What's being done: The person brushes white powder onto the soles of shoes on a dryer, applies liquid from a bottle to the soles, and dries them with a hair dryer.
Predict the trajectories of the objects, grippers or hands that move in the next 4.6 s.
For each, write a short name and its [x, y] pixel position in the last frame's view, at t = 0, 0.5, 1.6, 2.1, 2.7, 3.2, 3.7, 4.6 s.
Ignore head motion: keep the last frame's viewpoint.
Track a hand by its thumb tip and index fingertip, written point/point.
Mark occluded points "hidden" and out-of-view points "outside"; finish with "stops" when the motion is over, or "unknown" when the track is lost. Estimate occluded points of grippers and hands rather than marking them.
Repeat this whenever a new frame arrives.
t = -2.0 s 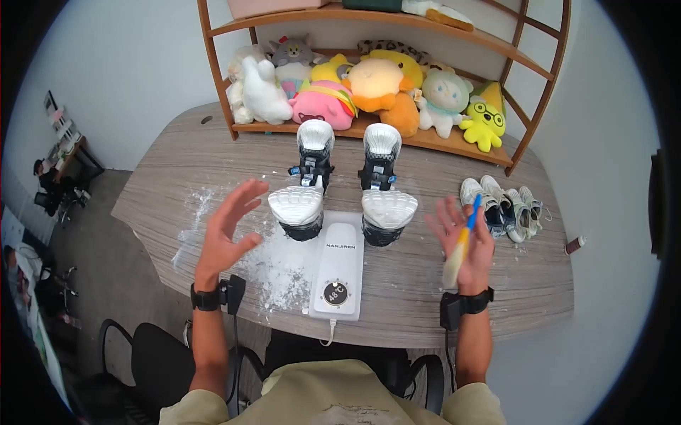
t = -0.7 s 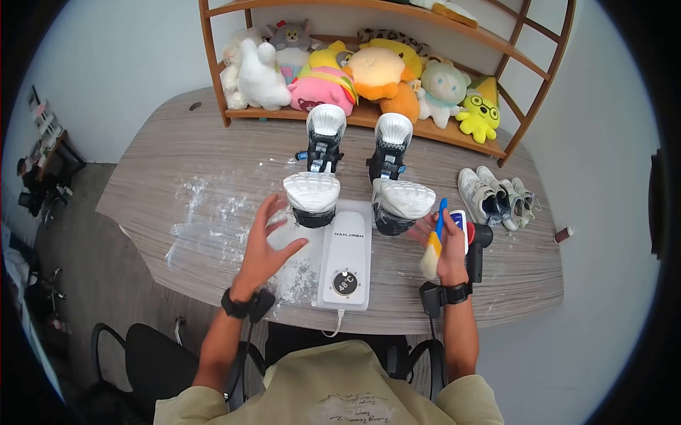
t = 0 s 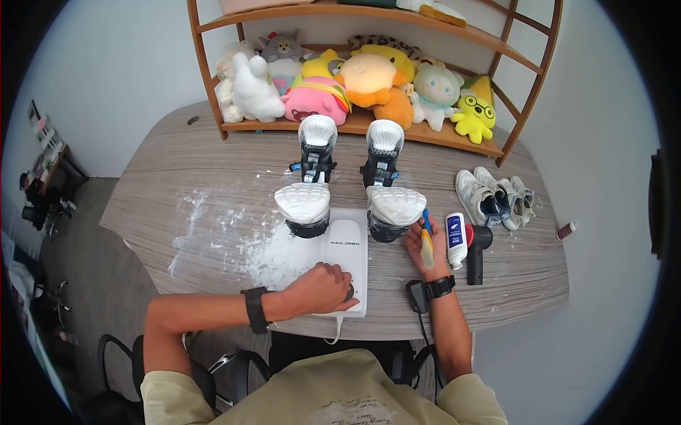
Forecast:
blue-handled paintbrush: [427, 238] [423, 248] [423, 243] [442, 231] [438, 229] [450, 215] [420, 204] [427, 210]
left hand: [354, 302]/[328, 284] [359, 299]/[328, 289] [356, 306]/[330, 287] [357, 282]/[339, 269] [389, 228]/[396, 207] stops
right hand: [430, 214]/[423, 223] [427, 218]/[420, 227] [428, 219]/[421, 228] [454, 214]/[445, 218] [458, 212]/[446, 214] [462, 207]/[451, 207] [441, 202]/[428, 202] [452, 203]/[436, 201]

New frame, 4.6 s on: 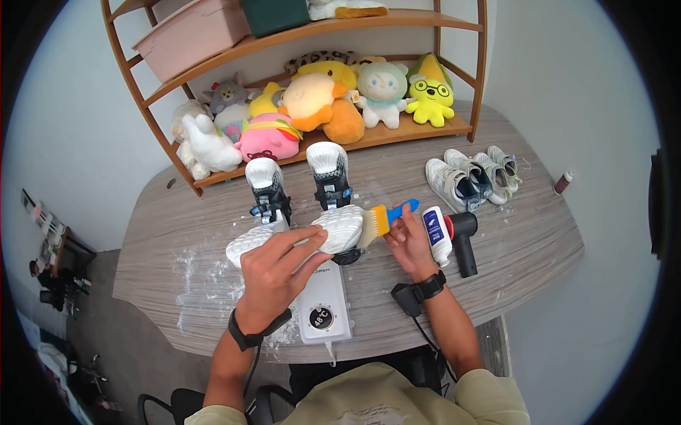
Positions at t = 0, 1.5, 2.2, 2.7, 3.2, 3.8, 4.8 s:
blue-handled paintbrush: [385, 219] [415, 229] [387, 216] [388, 243] [382, 248] hidden hidden
black sneaker with white sole: [252, 243] [252, 243] [252, 243] [252, 243] [252, 243] [257, 253] [263, 254]
black sneaker with white sole: [342, 233] [342, 233] [342, 233] [342, 233] [342, 233] [337, 236] [315, 257]
left hand: [326, 257]/[323, 236] [325, 257]/[321, 237] [322, 260]/[317, 239] [321, 260]/[315, 238] [300, 271]/[300, 250] [285, 276]/[241, 225] [289, 277]/[251, 216]
right hand: [410, 204]/[394, 207] [459, 200]/[437, 204] [398, 235]/[392, 217] [392, 277]/[391, 245] [384, 270]/[391, 237] [330, 266]/[356, 206] [353, 289]/[391, 219]

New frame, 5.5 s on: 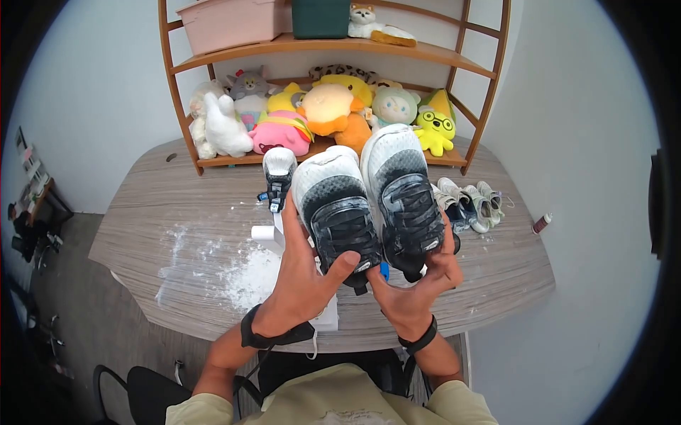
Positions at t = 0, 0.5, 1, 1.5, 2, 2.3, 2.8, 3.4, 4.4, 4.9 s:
black sneaker with white sole: [337, 217] [373, 204] [472, 257] [459, 265] stops
black sneaker with white sole: [403, 199] [422, 170] [498, 250] [490, 261] stops
white lace-up sneaker: [444, 202] [444, 202] [444, 202] [444, 202] [438, 206] [422, 159] [291, 174] [265, 197] [265, 232] [265, 232]
white lace-up sneaker: [460, 202] [460, 202] [460, 202] [460, 202] [451, 194] [447, 139] [346, 130] [353, 164] [352, 204] [342, 203]
left hand: [358, 253]/[303, 192] [346, 265]/[296, 193] [251, 250]/[242, 202] [268, 255]/[263, 210] [255, 263]/[254, 224] [269, 255]/[265, 215] [268, 187]/[247, 149] [246, 214]/[239, 176] [254, 250]/[250, 204] [327, 219]/[347, 183]
right hand: [371, 258]/[436, 225] [410, 230]/[425, 223] [497, 261]/[507, 259] [495, 237]/[508, 233] [460, 200]/[464, 196] [449, 175]/[456, 167] [356, 205]/[353, 185] [365, 218]/[362, 184] [335, 248]/[347, 212] [345, 257]/[339, 250]

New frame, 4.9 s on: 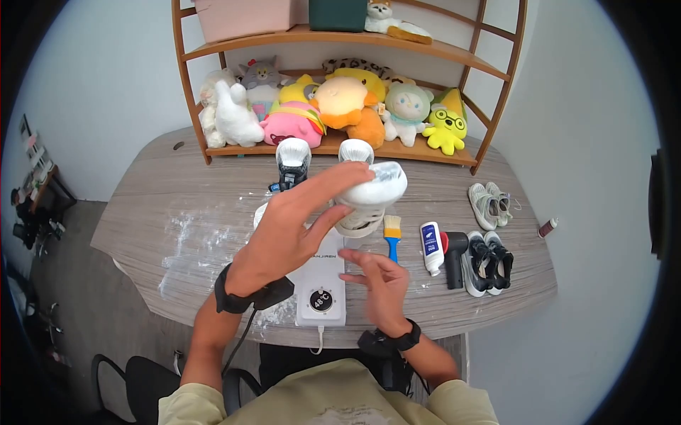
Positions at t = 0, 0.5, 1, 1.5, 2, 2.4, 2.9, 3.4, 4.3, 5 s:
blue-handled paintbrush: [393, 240] [394, 256] [405, 229] [457, 236] [403, 236] [401, 228] [398, 232] [433, 237] [410, 217] [422, 215]
white lace-up sneaker: [262, 217] [262, 217] [262, 217] [280, 228] [279, 226] [282, 221] [284, 223] [284, 239] [277, 215] [277, 215]
white lace-up sneaker: [369, 195] [383, 224] [375, 224] [367, 231] [362, 229] [362, 222] [360, 225] [366, 223] stops
left hand: [349, 212]/[372, 175] [369, 244]/[393, 215] [366, 250]/[381, 216] [277, 254]/[277, 216] [275, 248]/[274, 219] [275, 239]/[275, 213] [275, 241]/[274, 214] [293, 248]/[297, 212] [335, 244]/[360, 215] [324, 240]/[358, 215]
right hand: [360, 251]/[354, 244] [393, 252]/[407, 242] [407, 242]/[402, 228] [482, 225]/[469, 226] [370, 243]/[373, 212] [367, 234]/[372, 207] [364, 236]/[376, 220] [464, 215]/[442, 223] [427, 209]/[414, 215] [436, 208]/[428, 217]

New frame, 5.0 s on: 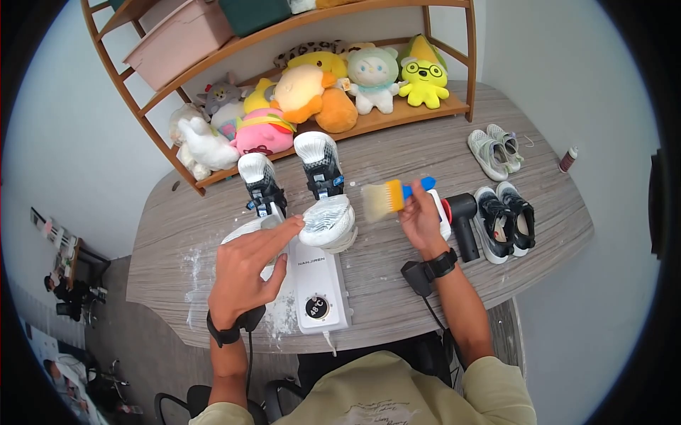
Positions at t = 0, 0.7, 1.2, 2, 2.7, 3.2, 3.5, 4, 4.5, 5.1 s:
blue-handled paintbrush: [400, 193] [384, 203] [404, 194] [365, 278] [410, 216] [355, 267] [360, 287] [358, 284] [383, 251] [402, 228]
left hand: [277, 258]/[299, 225] [271, 260]/[295, 225] [271, 260]/[293, 225] [269, 260]/[287, 225] [272, 261]/[283, 232] [273, 259]/[285, 228] [274, 263]/[288, 229] [277, 264]/[293, 226] [280, 268]/[295, 227] [285, 267]/[298, 227]
right hand: [415, 181]/[408, 193] [402, 188]/[392, 197] [421, 182]/[410, 191] [372, 290]/[381, 281] [427, 213]/[425, 210] [353, 296]/[371, 280] [367, 306]/[361, 299] [365, 306]/[362, 297] [396, 271]/[401, 259] [420, 231]/[415, 225]

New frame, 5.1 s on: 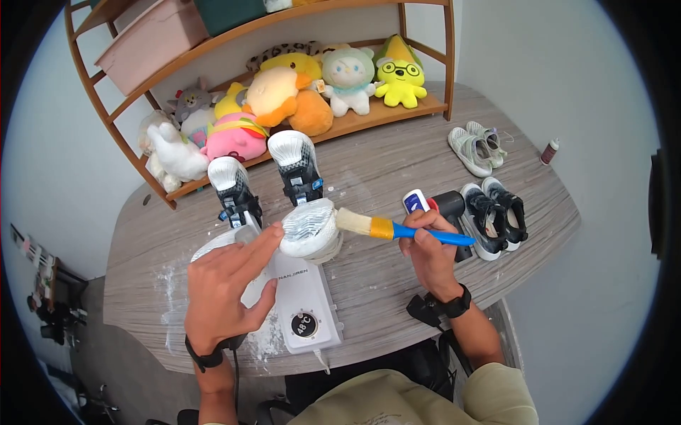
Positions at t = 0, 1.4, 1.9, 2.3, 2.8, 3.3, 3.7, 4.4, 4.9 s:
blue-handled paintbrush: [396, 229] [379, 215] [382, 215] [383, 218] [371, 210] [383, 233] [362, 259] [393, 220] [359, 264]
left hand: [266, 283]/[279, 234] [268, 283]/[279, 235] [269, 282]/[281, 235] [270, 284]/[280, 236] [271, 284]/[281, 235] [261, 285]/[271, 235] [262, 283]/[267, 238] [262, 285]/[259, 238] [262, 286]/[250, 233]
right hand: [416, 231]/[410, 225] [395, 210]/[389, 211] [400, 208]/[392, 206] [401, 210]/[391, 209] [389, 211]/[379, 208] [410, 229]/[393, 226] [390, 271]/[380, 249] [424, 249]/[423, 216] [392, 289]/[382, 253]

